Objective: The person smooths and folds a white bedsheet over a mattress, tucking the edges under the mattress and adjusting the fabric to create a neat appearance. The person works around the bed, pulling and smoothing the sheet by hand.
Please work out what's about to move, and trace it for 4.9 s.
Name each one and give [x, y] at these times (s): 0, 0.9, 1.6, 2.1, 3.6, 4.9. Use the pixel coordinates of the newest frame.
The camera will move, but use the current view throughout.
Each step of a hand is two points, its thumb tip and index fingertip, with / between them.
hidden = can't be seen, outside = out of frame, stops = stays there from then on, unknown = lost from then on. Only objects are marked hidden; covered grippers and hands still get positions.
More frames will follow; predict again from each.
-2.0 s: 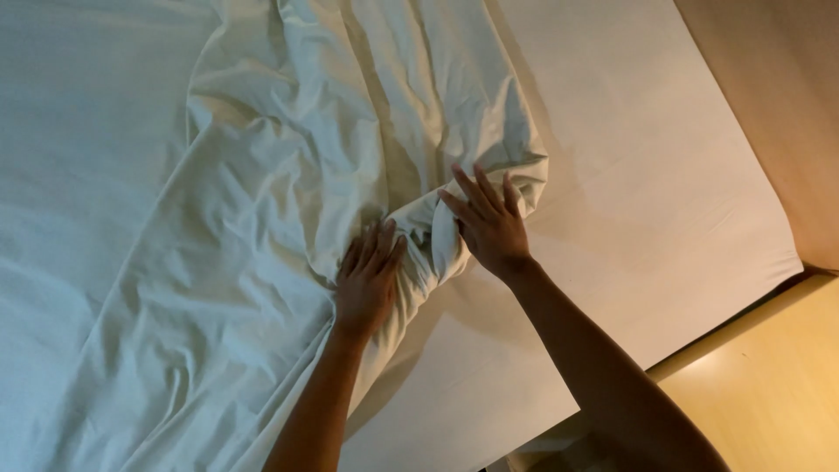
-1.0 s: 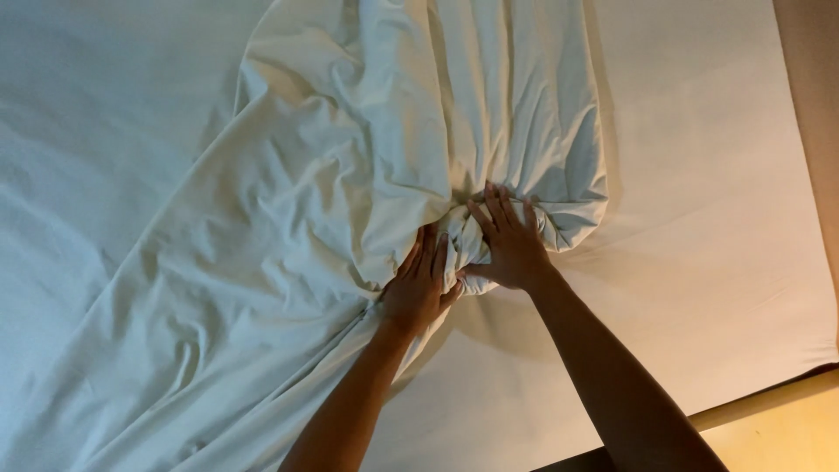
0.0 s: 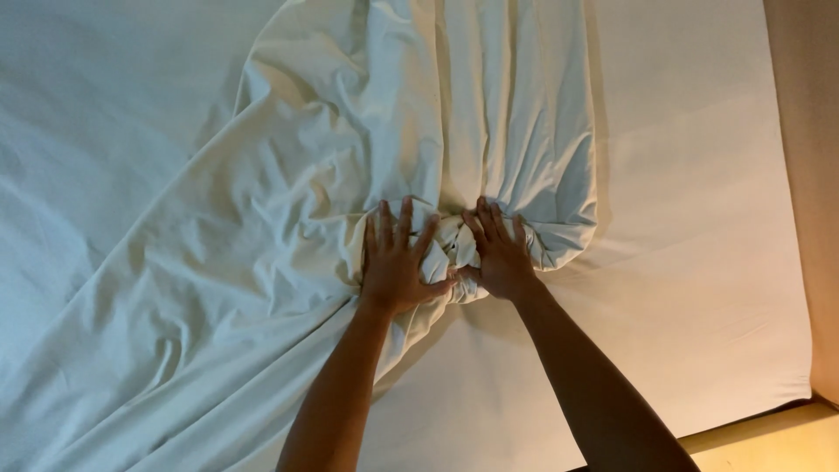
white bedsheet: [282, 210] [272, 192] [285, 202] [284, 214] [378, 274] [445, 270]
left hand: [450, 284]/[435, 214] [438, 269]/[430, 221] [431, 266]/[429, 216] [473, 314]/[453, 242] [652, 442]/[629, 381] [588, 425]/[598, 409]
right hand: [454, 271]/[467, 211] [453, 271]/[460, 209] [443, 271]/[461, 210] [461, 263]/[468, 204] [744, 373]/[737, 330] outside/[640, 438]

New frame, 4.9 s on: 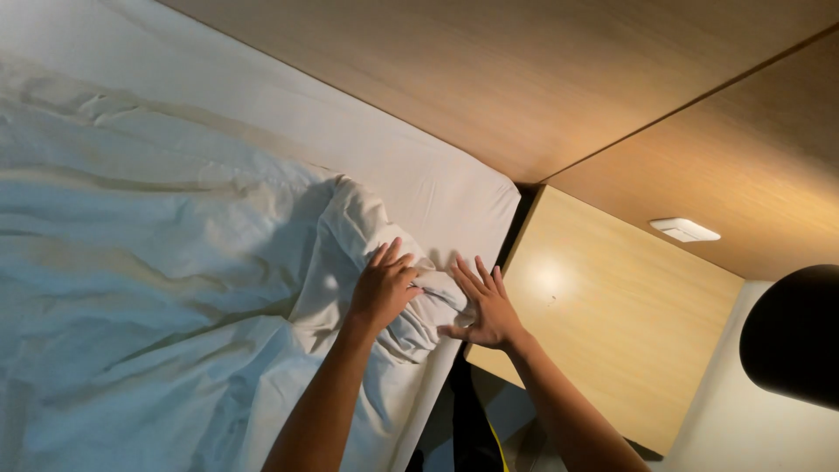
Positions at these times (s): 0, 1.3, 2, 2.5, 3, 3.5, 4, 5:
white bedsheet: [184, 295] [276, 286] [258, 292] [268, 282] [245, 292] [175, 326] [140, 361] [132, 377]
left hand: [419, 294]/[414, 276] [472, 321]/[470, 291] [476, 392]/[428, 333] [454, 389]/[433, 337] [491, 398]/[470, 355] [327, 421]/[306, 387] [307, 425]/[300, 390] [293, 367]/[282, 333]
right hand: [443, 334]/[455, 267] [499, 342]/[518, 300] [502, 337]/[477, 292] [493, 315]/[484, 286] [534, 339]/[509, 300] [411, 384]/[408, 344] [327, 414]/[332, 364] [379, 424]/[362, 364]

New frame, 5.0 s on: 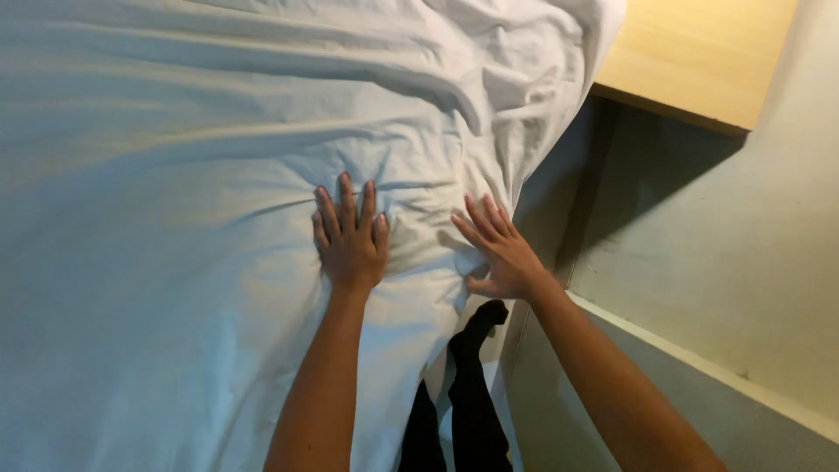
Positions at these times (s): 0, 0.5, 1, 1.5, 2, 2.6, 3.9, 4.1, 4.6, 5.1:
white bedsheet: [243, 210] [258, 223] [299, 254] [268, 298] [221, 339] [206, 374] [249, 405] [241, 432] [242, 441] outside
left hand: [382, 219]/[369, 183] [459, 314]/[430, 269] [474, 420]/[478, 388] outside/[491, 434] outside/[444, 464] outside outside outside outside outside
right hand: [469, 282]/[451, 216] [485, 299]/[470, 266] [566, 381]/[536, 349] [523, 420]/[511, 393] [524, 457]/[522, 413] [527, 460]/[505, 435] outside outside outside outside

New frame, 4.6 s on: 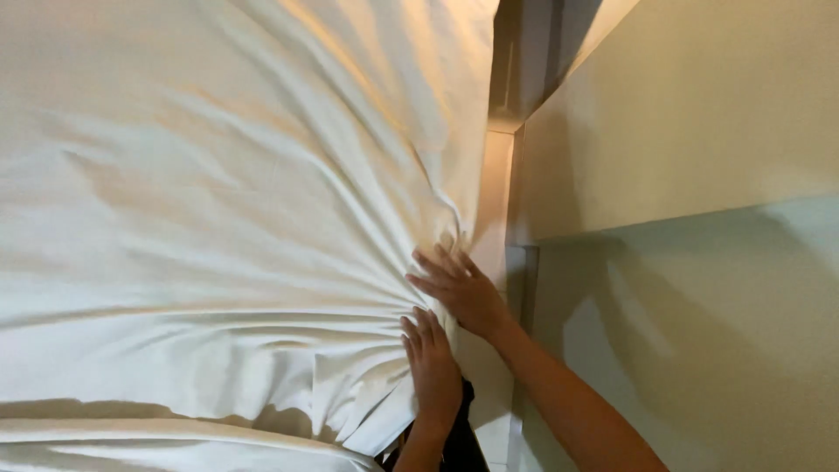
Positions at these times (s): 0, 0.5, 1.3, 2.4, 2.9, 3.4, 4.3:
white bedsheet: [229, 216] [216, 247] [220, 249] [203, 295] [215, 304] [251, 303] [209, 322]
left hand: [442, 353]/[428, 312] [403, 383]/[393, 339] [396, 390]/[386, 347] [441, 451]/[433, 416] [430, 471]/[416, 420] outside/[483, 432] outside
right hand: [442, 293]/[411, 273] [490, 307]/[456, 273] [470, 322]/[443, 290] [460, 433]/[436, 409] [510, 431]/[484, 388] [515, 453]/[497, 420] outside

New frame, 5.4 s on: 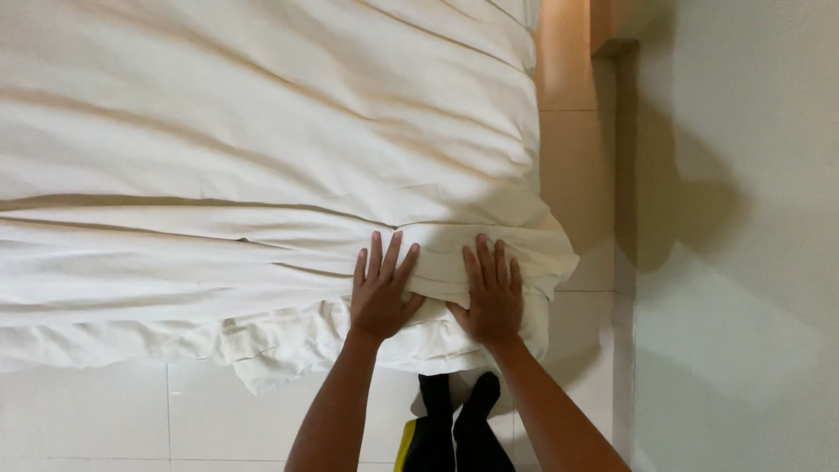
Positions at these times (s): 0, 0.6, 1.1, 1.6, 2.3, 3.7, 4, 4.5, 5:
white bedsheet: [269, 164] [293, 188] [291, 194] [275, 184] [246, 178] outside outside outside outside
left hand: [422, 295]/[415, 245] [421, 287]/[413, 243] [420, 295]/[413, 243] [417, 292]/[410, 242] [410, 290]/[399, 248] [308, 341]/[306, 323] [290, 351]/[295, 349] [277, 357]/[281, 370] [238, 342]/[245, 328]
right hand: [448, 304]/[469, 248] [440, 292]/[468, 247] [440, 292]/[468, 248] [438, 289]/[465, 244] [428, 288]/[451, 247] [343, 364]/[357, 332] [376, 377]/[360, 348] [372, 435]/[348, 427] [356, 414]/[354, 394]

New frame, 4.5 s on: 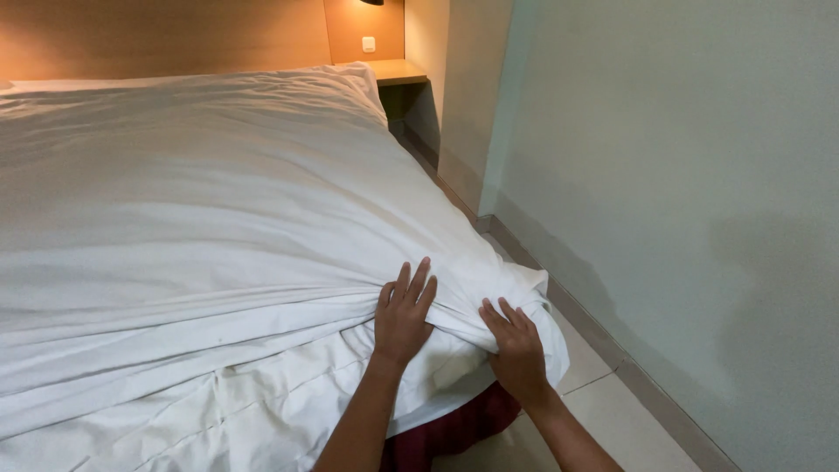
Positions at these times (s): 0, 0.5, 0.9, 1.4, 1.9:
white bedsheet: [229, 223] [201, 239] [181, 253] [131, 267] [108, 271]
left hand: [419, 311]/[432, 280] [389, 326]/[393, 305] [313, 352]/[321, 323] [306, 377]/[311, 346] [299, 381]/[301, 363]
right hand: [501, 344]/[483, 309] [483, 350]/[473, 306] [484, 352]/[469, 310] [446, 358]/[458, 307] [348, 366]/[331, 325]

